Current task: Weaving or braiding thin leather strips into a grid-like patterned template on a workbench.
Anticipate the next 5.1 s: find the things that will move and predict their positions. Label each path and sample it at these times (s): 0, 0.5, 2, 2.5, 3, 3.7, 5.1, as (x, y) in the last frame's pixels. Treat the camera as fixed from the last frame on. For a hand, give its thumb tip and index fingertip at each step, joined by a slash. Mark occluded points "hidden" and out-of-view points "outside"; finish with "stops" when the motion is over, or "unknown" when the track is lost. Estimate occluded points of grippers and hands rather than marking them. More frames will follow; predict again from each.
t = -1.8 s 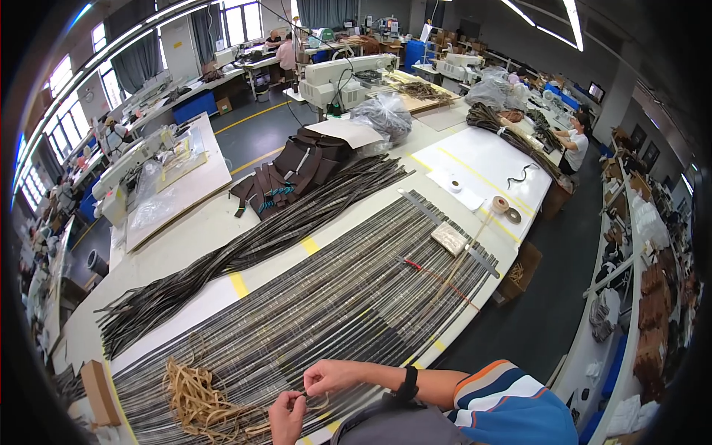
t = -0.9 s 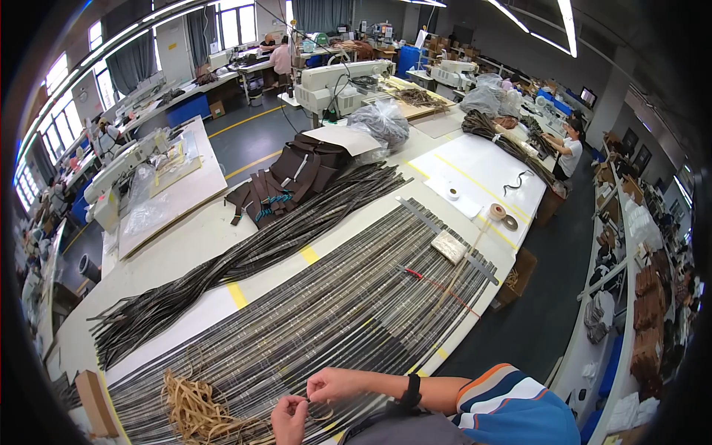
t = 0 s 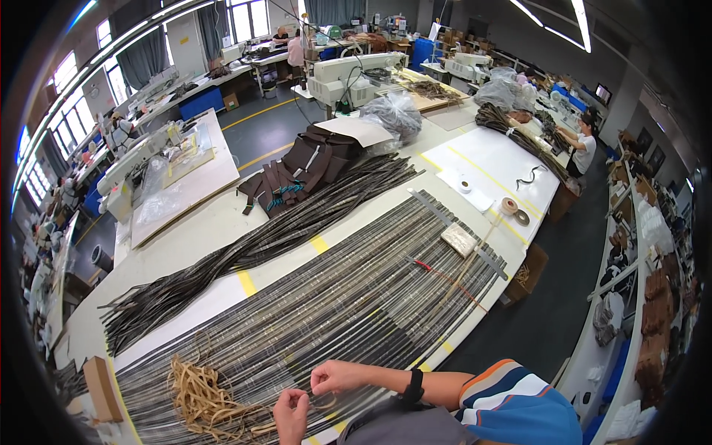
thin black adhesive strip: (310, 394) (322, 404) (299, 364) (293, 364) (293, 364) (297, 361) (309, 357)
left hand: (305, 396)/(303, 394) (315, 403)/(313, 402) (283, 370)/(282, 367) (285, 367)/(283, 368) (286, 367)/(283, 369) (291, 364)/(283, 368) (287, 369)/(282, 371)
right hand: (315, 391)/(318, 390) (326, 398)/(330, 398) (312, 358)/(317, 359) (299, 361)/(304, 361) (299, 360)/(304, 359) (305, 359)/(311, 355) (322, 348)/(326, 345)

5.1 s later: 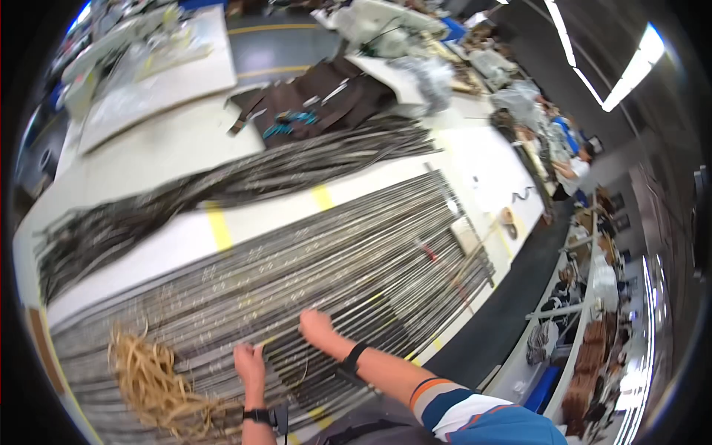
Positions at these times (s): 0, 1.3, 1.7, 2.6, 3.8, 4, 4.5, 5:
thin black adhesive strip: (283, 334) (300, 327) (297, 327) (320, 318) (321, 317) (319, 316) (332, 312) (342, 314)
long tan backing paper strip: (306, 368) hidden hidden (334, 339) (329, 330) (328, 332) (339, 323) (361, 327)
left hand: (256, 347)/(248, 348) (306, 350)/(301, 337) (306, 350)/(300, 333) (304, 343)/(298, 334) (306, 347)/(299, 335) (298, 347)/(295, 333) (332, 335)/(333, 320) (340, 330)/(335, 315)
right hand: (299, 325)/(304, 321) (302, 321)/(308, 316) (300, 322)/(308, 325) (335, 308)/(347, 312) (333, 307)/(345, 306) (334, 307)/(347, 304) (333, 308)/(347, 305) (344, 316)/(356, 317)

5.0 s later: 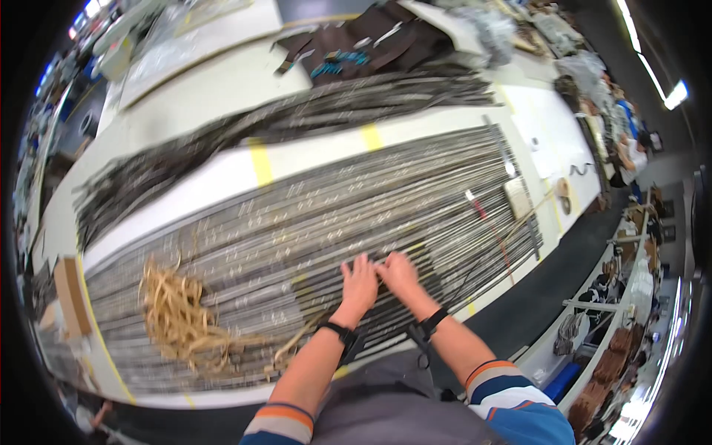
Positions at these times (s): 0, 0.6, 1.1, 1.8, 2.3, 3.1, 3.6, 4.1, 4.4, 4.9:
thin black adhesive strip: (375, 264) (382, 266) (390, 258) (384, 260) (389, 262) (396, 263) (376, 258) (396, 250) stops
long tan backing paper strip: (391, 279) (415, 286) (473, 285) (420, 310) stops
left hand: (370, 281)/(368, 265) (350, 284)/(351, 263) (349, 284)/(351, 261) (353, 289)/(354, 266) stops
right hand: (376, 267)/(389, 268) (433, 301)/(437, 299) (501, 292)/(501, 292) (413, 263)/(415, 258) (420, 273)/(422, 269) (422, 268)/(424, 262) (390, 260)/(393, 253) (426, 249)/(429, 253) (422, 238)/(430, 242) (419, 236)/(426, 236)

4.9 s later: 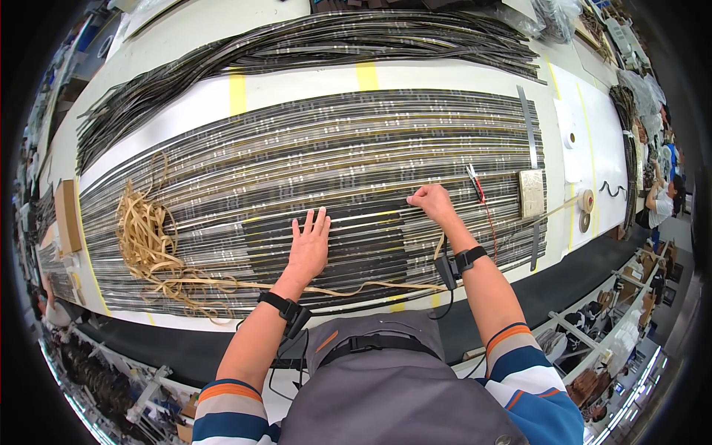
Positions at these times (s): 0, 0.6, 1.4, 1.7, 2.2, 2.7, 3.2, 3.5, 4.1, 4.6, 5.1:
red-handled thread snips: (475, 184) (475, 184) (475, 184) (475, 184) (475, 184) (475, 184) (475, 184) (475, 184) (472, 178) (472, 183) (454, 239)
thin black adhesive strip: (378, 204) (378, 202) (376, 201) (374, 202) (375, 202) (395, 203) (385, 202) (377, 200) (415, 200) (440, 211) (434, 221)
long tan backing paper strip: (384, 284) (384, 284) (384, 284) (384, 284) (384, 284) (384, 284) (384, 284) (384, 284) (384, 284) (434, 203) (429, 185)
left hand: (320, 243)/(326, 218) (320, 245)/(326, 218) (318, 246)/(326, 219) (317, 246)/(326, 218) (315, 241)/(322, 217) (383, 236)/(394, 213) (358, 233)/(368, 211) (317, 243)/(323, 218) (376, 227)/(379, 214) (415, 207)/(408, 204) (405, 193)/(396, 193)
right hand: (408, 200)/(417, 203) (407, 199)/(416, 201) (406, 198)/(416, 199) (406, 199)/(421, 198) (406, 198)/(421, 199) (404, 200)/(419, 195) (397, 198)/(411, 197) (397, 196)/(410, 200) (472, 188)/(477, 189) (468, 191)/(475, 192) (456, 232)/(453, 236)

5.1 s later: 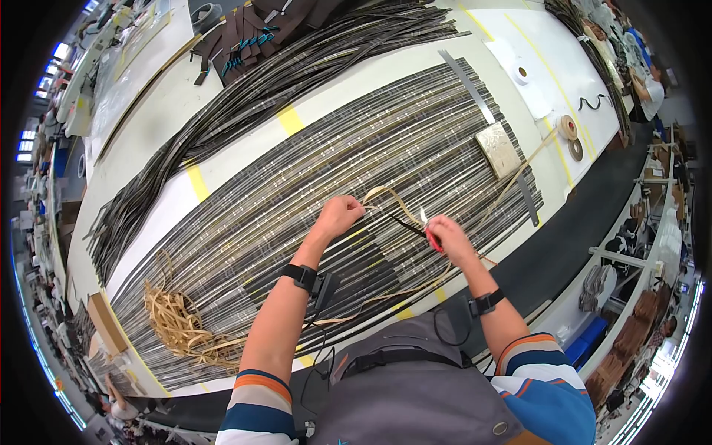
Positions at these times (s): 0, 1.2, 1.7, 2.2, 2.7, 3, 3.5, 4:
red-handled thread snips: (429, 231) (370, 229) (366, 247) (403, 200) (436, 155) stops
thin black adhesive strip: (403, 222) (397, 222) (395, 222) (349, 269) (352, 287) (350, 301) (338, 329) (428, 286)
long tan backing paper strip: (386, 191) (391, 186) (386, 186) (368, 239) (364, 279) (340, 298) (395, 351) (328, 339)
left hand: (364, 210)/(358, 212) (375, 207)/(370, 209) (370, 207)/(363, 207) (354, 263)/(350, 265) (346, 299)/(344, 288) (343, 318)/(336, 287) (298, 309)/(300, 285) (272, 349)/(280, 348)
right hand: (430, 224)/(429, 229) (364, 231)/(376, 230) (368, 250)/(378, 249) (410, 170)/(416, 153) (365, 295)/(361, 278) (359, 308)/(351, 289) (324, 327)/(330, 326) (449, 252)/(442, 260)

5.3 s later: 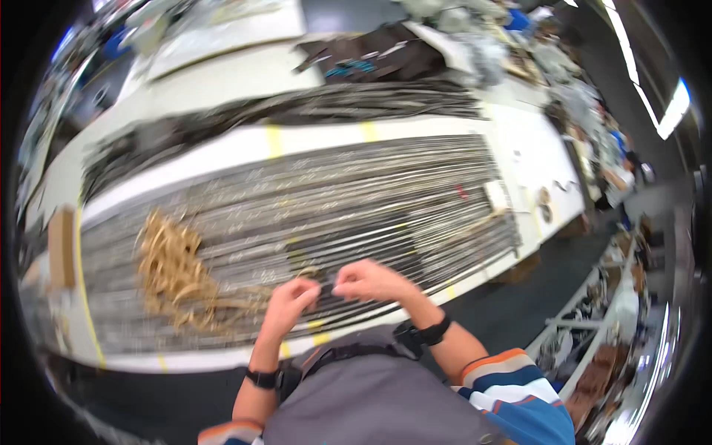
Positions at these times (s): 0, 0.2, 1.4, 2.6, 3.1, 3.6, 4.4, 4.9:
thin black adhesive strip: (327, 289) (319, 284) (312, 274) (290, 243) (289, 244) (297, 244) (307, 241) (306, 242)
left hand: (316, 293)/(318, 289) (300, 285)/(301, 276) (300, 278)/(300, 277) (280, 247)/(278, 245) stops
right hand: (336, 289)/(341, 293) (327, 293)/(332, 296) (322, 273)/(327, 277) (299, 241)/(305, 244) (297, 241)/(303, 244) (309, 240)/(317, 239) (330, 235)/(336, 234) (330, 235)/(338, 231)

